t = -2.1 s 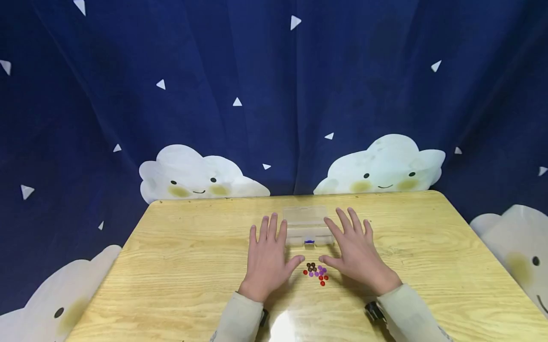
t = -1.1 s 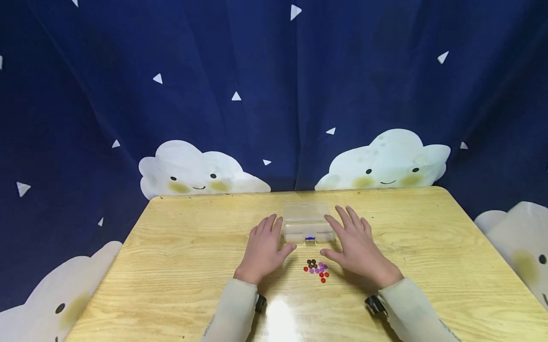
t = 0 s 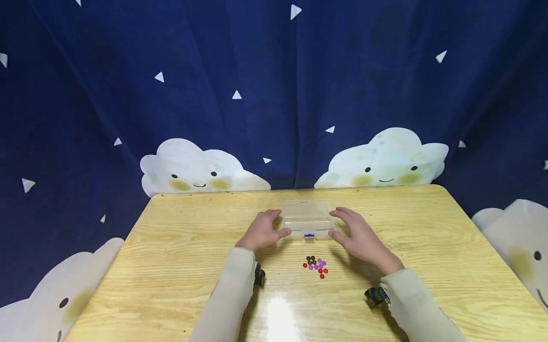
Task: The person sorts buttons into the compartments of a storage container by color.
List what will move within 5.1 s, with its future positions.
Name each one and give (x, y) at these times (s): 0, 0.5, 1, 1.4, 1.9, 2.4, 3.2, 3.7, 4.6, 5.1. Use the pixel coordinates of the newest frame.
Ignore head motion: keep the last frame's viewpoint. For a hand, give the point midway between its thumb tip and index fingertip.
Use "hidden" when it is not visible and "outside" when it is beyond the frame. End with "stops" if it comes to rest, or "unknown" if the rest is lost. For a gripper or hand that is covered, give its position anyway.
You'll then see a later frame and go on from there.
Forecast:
right hand: (332, 222) (325, 223) (306, 217) (304, 219) (306, 219) (308, 219) (314, 219) (319, 224) (325, 247) (326, 259)

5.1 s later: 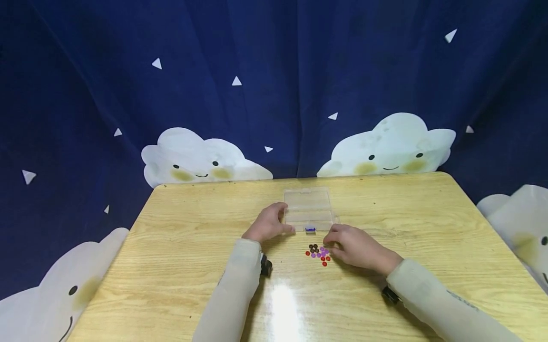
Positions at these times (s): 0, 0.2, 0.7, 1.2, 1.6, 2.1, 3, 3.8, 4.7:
purple button: (326, 251) (326, 251) (326, 251) (327, 250) (326, 250) (327, 249) (327, 249) (327, 241) (326, 219)
right hand: (329, 248) (328, 249) (328, 250) (327, 250) (328, 250) (331, 249) (330, 249) (328, 240) (327, 218)

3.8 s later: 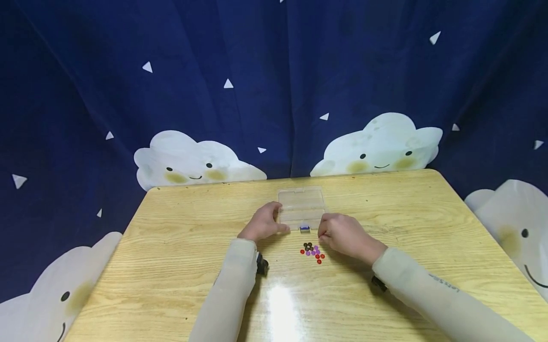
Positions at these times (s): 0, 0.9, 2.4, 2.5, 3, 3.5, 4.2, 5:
purple button: (321, 238) (320, 217) (306, 209) (306, 208) (304, 209) (301, 207) (302, 209) (303, 213)
right hand: (321, 238) (321, 217) (309, 210) stops

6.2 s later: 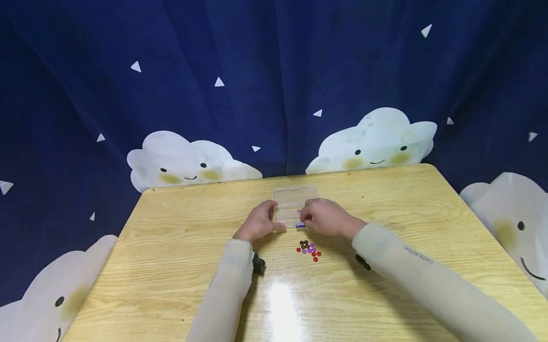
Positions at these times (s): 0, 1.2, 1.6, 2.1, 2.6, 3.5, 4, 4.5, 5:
right hand: (306, 223) (314, 242) (313, 243) (316, 244) (317, 244) (315, 245) (316, 243) (315, 241) (315, 235)

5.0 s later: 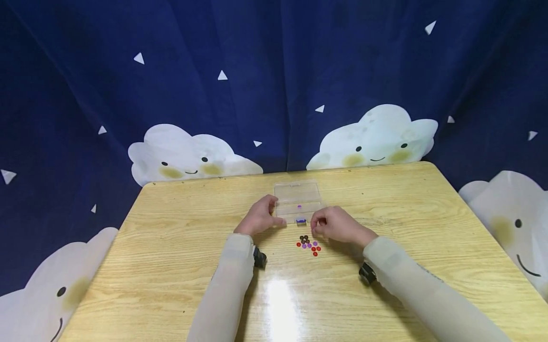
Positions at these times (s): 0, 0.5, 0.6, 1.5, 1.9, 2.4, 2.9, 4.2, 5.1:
purple button: (314, 231) (315, 224) (316, 223) (312, 206) (309, 200) (306, 200) (304, 203) hidden (302, 203)
right hand: (316, 231) (318, 225) (319, 223) (315, 205) (311, 200) (309, 201) (308, 203) (306, 215) (309, 233)

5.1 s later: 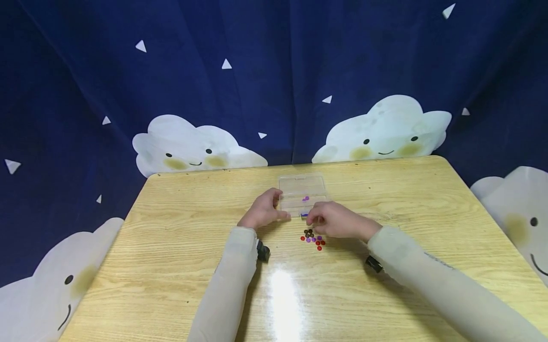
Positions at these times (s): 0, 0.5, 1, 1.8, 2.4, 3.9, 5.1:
dark brown button: (310, 231) (310, 231) (310, 231) (308, 231) (309, 231) (310, 216) (314, 194)
right hand: (313, 228) (314, 232) (314, 232) (312, 231) (313, 231) (313, 217) (317, 195)

